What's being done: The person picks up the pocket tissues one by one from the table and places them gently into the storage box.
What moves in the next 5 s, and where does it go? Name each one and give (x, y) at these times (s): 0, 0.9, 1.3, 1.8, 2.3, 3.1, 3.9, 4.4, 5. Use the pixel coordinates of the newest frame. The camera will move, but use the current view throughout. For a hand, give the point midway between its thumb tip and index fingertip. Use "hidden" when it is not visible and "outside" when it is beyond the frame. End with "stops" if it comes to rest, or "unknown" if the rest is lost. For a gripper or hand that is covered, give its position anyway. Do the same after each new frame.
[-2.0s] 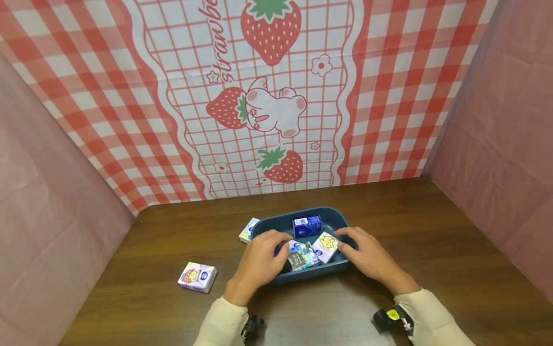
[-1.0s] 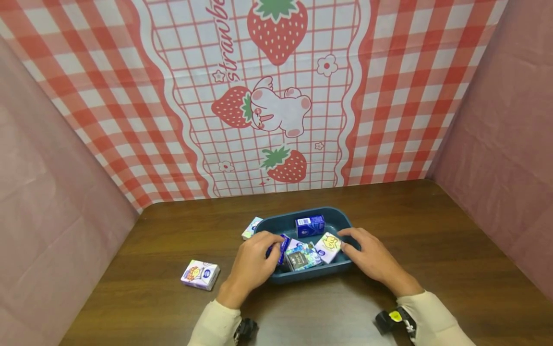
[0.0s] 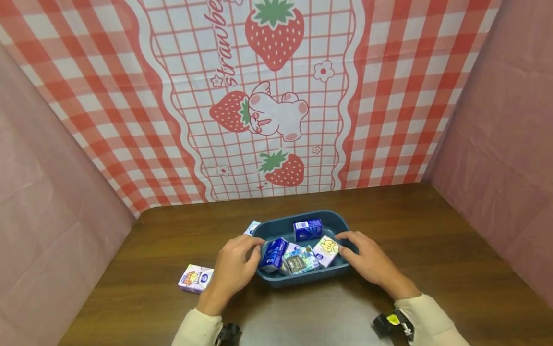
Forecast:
white and purple tissue pack with orange cartoon: (195, 279) (195, 279) (195, 279) (195, 279) (195, 279) (195, 279) (208, 276) stops
left hand: (267, 244) (247, 245) (240, 247) (236, 253) (229, 254) (224, 260) (220, 262) stops

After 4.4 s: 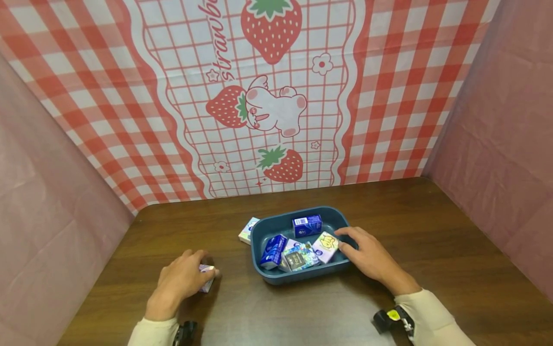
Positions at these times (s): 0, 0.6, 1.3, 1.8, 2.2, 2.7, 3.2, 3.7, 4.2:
white and purple tissue pack with orange cartoon: (205, 276) (204, 276) (207, 273) (208, 272) (209, 270) (210, 269) (213, 266) stops

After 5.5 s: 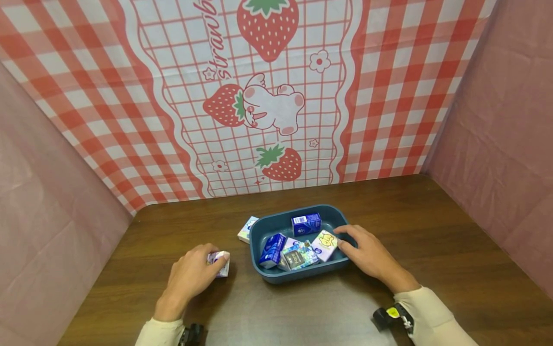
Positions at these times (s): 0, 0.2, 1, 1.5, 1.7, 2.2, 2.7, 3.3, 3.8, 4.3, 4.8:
white and purple tissue pack with orange cartoon: (217, 263) (218, 263) (220, 261) (220, 260) (220, 259) (222, 258) (223, 258) (224, 257) stops
left hand: (230, 253) (231, 252) (232, 251) (232, 250) (232, 250) (232, 249) (232, 248) (233, 249) (233, 248) (232, 245) (231, 241)

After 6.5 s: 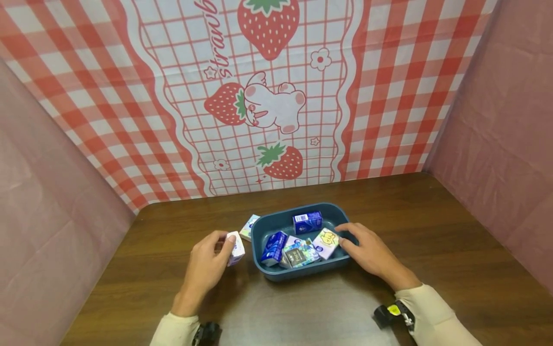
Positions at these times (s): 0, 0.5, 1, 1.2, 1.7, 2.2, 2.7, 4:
white and purple tissue pack with orange cartoon: (233, 247) (238, 242) (244, 238) (247, 238) (250, 237) (259, 236) (271, 238) (293, 242)
left hand: (239, 237) (243, 233) (249, 229) (252, 228) (256, 227) (264, 226) (277, 227) (300, 232)

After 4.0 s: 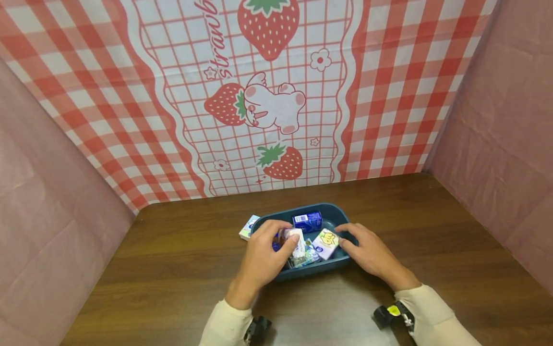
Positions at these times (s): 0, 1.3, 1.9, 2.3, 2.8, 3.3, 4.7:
white and purple tissue pack with orange cartoon: (293, 242) (303, 240) (304, 236) (304, 236) (306, 236) stops
left hand: (300, 232) (311, 231) (316, 232) (316, 233) (317, 234) (313, 229) (313, 232)

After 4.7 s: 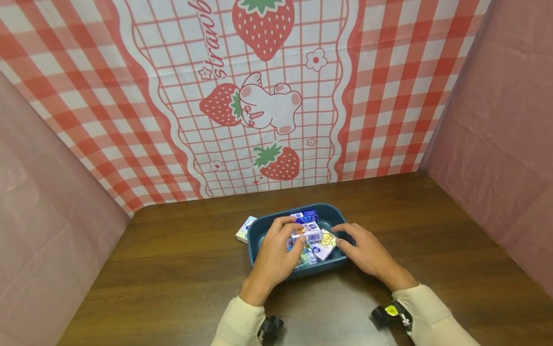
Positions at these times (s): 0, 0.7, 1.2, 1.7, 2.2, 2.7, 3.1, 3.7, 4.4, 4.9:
left hand: (310, 233) (301, 227) (292, 225) (282, 222) (272, 221) (264, 221) (262, 221) (258, 221) (253, 223) (252, 226)

